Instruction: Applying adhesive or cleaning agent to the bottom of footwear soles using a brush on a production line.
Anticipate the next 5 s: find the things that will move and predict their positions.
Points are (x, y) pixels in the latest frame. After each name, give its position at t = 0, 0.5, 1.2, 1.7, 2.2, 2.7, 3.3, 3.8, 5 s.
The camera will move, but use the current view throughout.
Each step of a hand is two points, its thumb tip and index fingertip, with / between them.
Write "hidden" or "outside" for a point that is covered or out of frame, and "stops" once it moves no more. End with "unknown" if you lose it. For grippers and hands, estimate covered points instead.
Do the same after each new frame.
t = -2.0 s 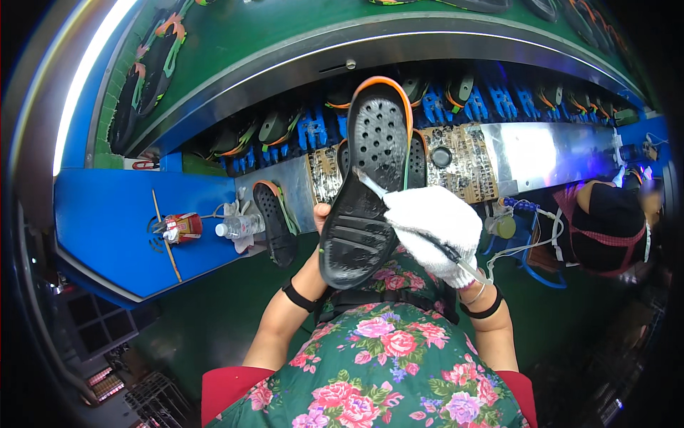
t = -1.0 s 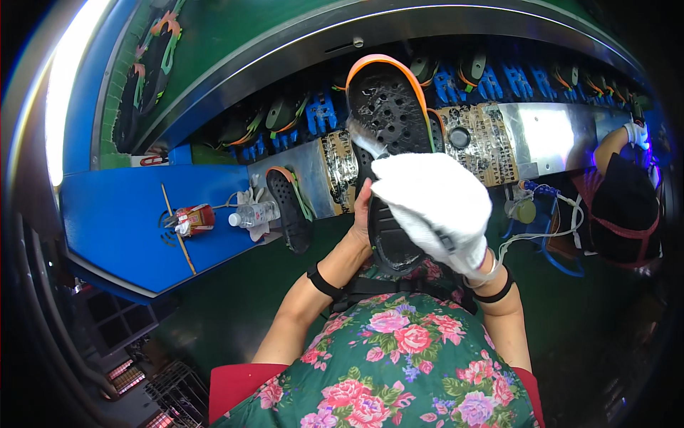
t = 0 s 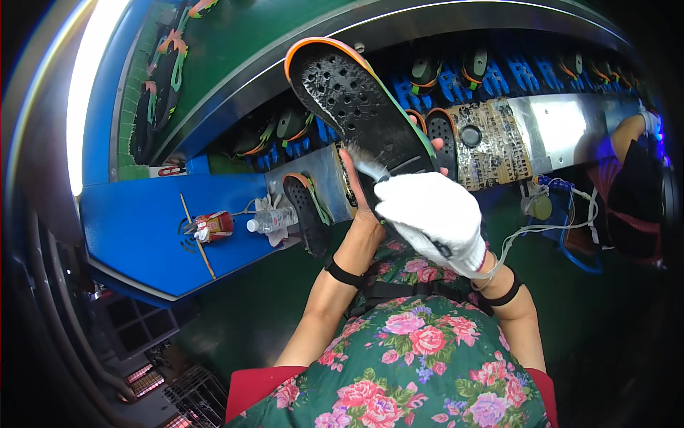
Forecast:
glue brush with feed tube: (401, 198) (410, 208) (416, 223) (403, 247) (410, 260) (414, 245) (408, 222) (429, 148) (449, 175)
black sole with orange-green rim: (369, 126) (354, 132) (345, 134) (354, 129) (394, 132) (446, 152) (412, 123) (399, 162) hidden
left hand: (332, 148)/(410, 118) (323, 146)/(393, 107) (308, 152)/(377, 105) (308, 147)/(386, 108) (333, 142)/(408, 130) (372, 148)/(409, 152) (359, 132)/(398, 132) (357, 169)/(408, 163) (334, 17)/(317, 7)
right hand: (401, 216)/(389, 205) (402, 232)/(392, 219) (410, 245)/(398, 235) (398, 262)/(388, 257) (408, 271)/(395, 267) (416, 269)/(403, 268) (405, 237)/(402, 231) (425, 157)/(417, 152) (445, 181)/(442, 165)

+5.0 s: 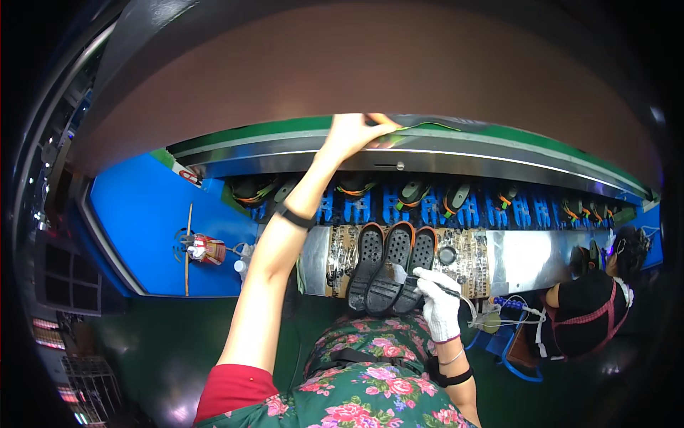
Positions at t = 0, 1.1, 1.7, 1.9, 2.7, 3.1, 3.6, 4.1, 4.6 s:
glue brush with feed tube: (425, 281) (438, 267) (404, 285) (413, 269) (387, 293) (385, 309) (392, 304) (389, 320) (390, 318)
black sole with orange-green rim: hidden (399, 259) (396, 270) (391, 275) (377, 265) (365, 261) (368, 249) (360, 240) (357, 232)
left hand: (390, 129)/(381, 113) (384, 263)/(416, 261) (354, 267)/(406, 263) (351, 271)/(393, 261) (353, 267)/(396, 274) (344, 270)/(388, 273) (325, 244)/(393, 262) (313, 237)/(388, 251) (303, 230)/(387, 243)
right hand: (421, 285)/(422, 272) (435, 277)/(439, 269) (408, 290)/(408, 280) (400, 295)/(399, 284) (382, 310)/(378, 300) (381, 315)/(374, 304) (375, 323)/(370, 310) (383, 331)/(380, 321) (385, 327)/(383, 320)

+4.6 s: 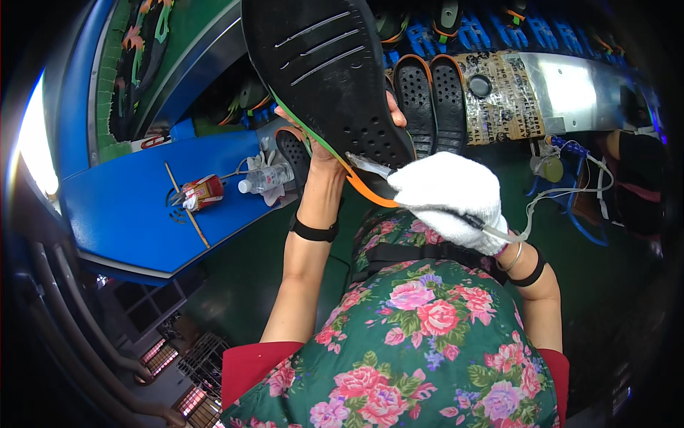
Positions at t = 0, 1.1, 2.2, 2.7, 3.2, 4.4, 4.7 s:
glue brush with feed tube: (415, 193) (403, 203) (424, 193) (416, 225) (426, 204) (457, 131) (417, 108)
black sole with orange-green rim: (331, 86) (324, 72) (338, 73) (395, 94) (437, 110) (395, 103) (394, 118)
left hand: (265, 117)/(380, 85) (250, 122)/(370, 67) (305, 88)/(381, 78) (311, 81)/(404, 68) (376, 79)/(404, 86) (357, 126)/(402, 108) (341, 132)/(402, 114)
right hand: (412, 207)/(404, 198) (402, 222)/(391, 206) (419, 206)/(412, 201) (418, 235)/(401, 228) (408, 225)/(398, 221) (454, 138)/(442, 132) (419, 127)/(400, 115)

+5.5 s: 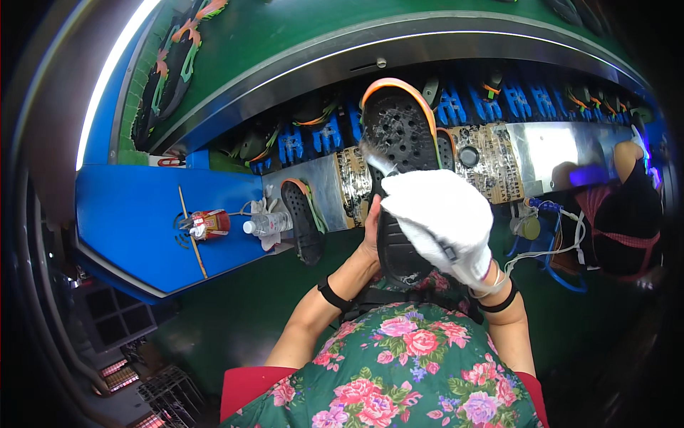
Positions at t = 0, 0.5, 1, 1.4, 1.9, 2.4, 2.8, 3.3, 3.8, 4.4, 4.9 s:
glue brush with feed tube: (411, 201) (419, 194) (401, 228) (404, 246) (415, 237) (414, 264) (411, 275) (416, 262) (460, 175) (463, 228) (448, 203)
black sole with orange-green rim: (404, 180) (383, 170) (380, 154) (376, 153) (392, 147) (398, 156) (428, 167) (419, 158) (410, 183) (333, 144) (228, 50)
left hand: (362, 192)/(413, 184) (344, 178)/(413, 164) (332, 167)/(409, 141) (324, 160)/(406, 129) (324, 161)/(408, 127) (324, 153)/(421, 147) (367, 152)/(413, 157) (372, 151)/(416, 152) (371, 172)/(421, 176) (285, 161)/(367, 145) (197, 82)/(246, 44)
right hand: (418, 214)/(402, 196) (413, 217)/(401, 204) (397, 243)/(391, 230) (402, 257)/(390, 244) (405, 262)/(396, 248) (411, 278)/(402, 269) (410, 291)/(399, 284) (410, 272)/(405, 266) (446, 193)/(431, 181) (477, 227)/(480, 220) (459, 204)/(457, 193)

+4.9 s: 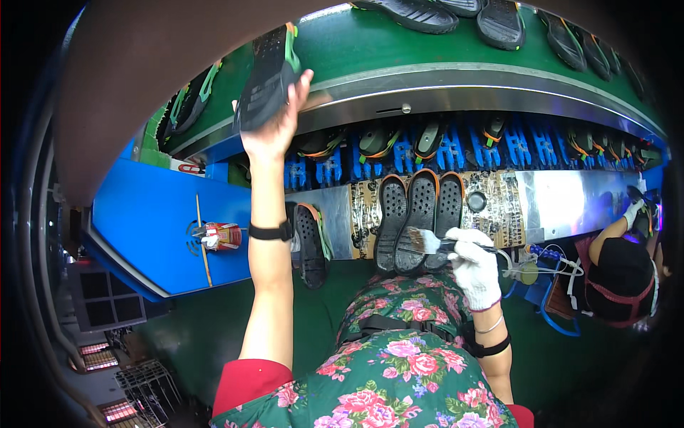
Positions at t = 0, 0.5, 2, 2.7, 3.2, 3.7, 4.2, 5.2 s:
glue brush with feed tube: (451, 246) (444, 249) (442, 216) (435, 212) (410, 227) (413, 231) (419, 270) (418, 275)
black sole with orange-green rim: hidden hidden (407, 258) (426, 230) (405, 225) (395, 219) (382, 208) (375, 190)
left hand: (232, 98)/(283, 69) (288, 61)/(323, 51) (369, 222)/(433, 241) (377, 216)/(433, 210) (359, 213)/(414, 202) (369, 222)/(411, 212) (346, 206)/(397, 201) (316, 190)/(408, 190)
right hand: (462, 249)/(461, 238) (456, 250)/(454, 239) (440, 226)/(439, 211) (427, 232)/(423, 210) (415, 244)/(411, 221) (402, 262)/(396, 241) (412, 272)/(400, 260) (411, 290)/(404, 281)

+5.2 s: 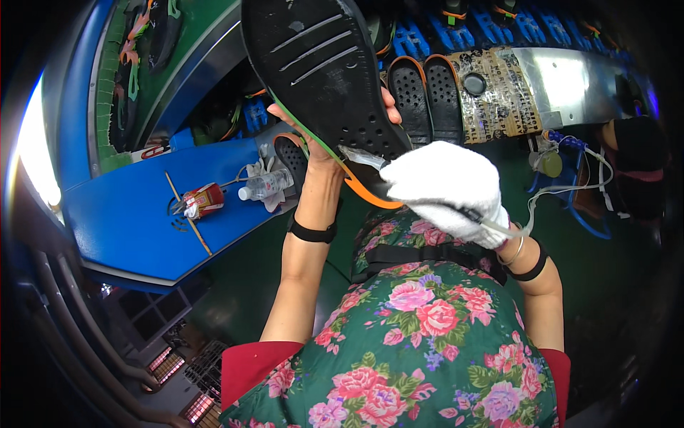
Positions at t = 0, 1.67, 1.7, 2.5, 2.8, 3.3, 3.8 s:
glue brush with feed tube: (408, 182) (433, 170) (432, 171) (416, 202) (432, 202) (478, 142) (480, 162)
black sole with orange-green rim: (329, 91) (319, 69) (319, 69) (431, 95) (442, 111) (394, 112) (399, 106)
left hand: (259, 116)/(372, 79) (246, 113)/(361, 53) (246, 111)/(361, 49) (360, 64)/(426, 91) (400, 61)/(420, 81) (379, 108)/(414, 108) (349, 136)/(405, 104)
right hand: (405, 204)/(390, 194) (432, 183)/(430, 176) (432, 184)/(428, 176) (416, 221)/(397, 220) (425, 220)/(412, 218) (449, 148)/(440, 133) (460, 171)/(455, 155)

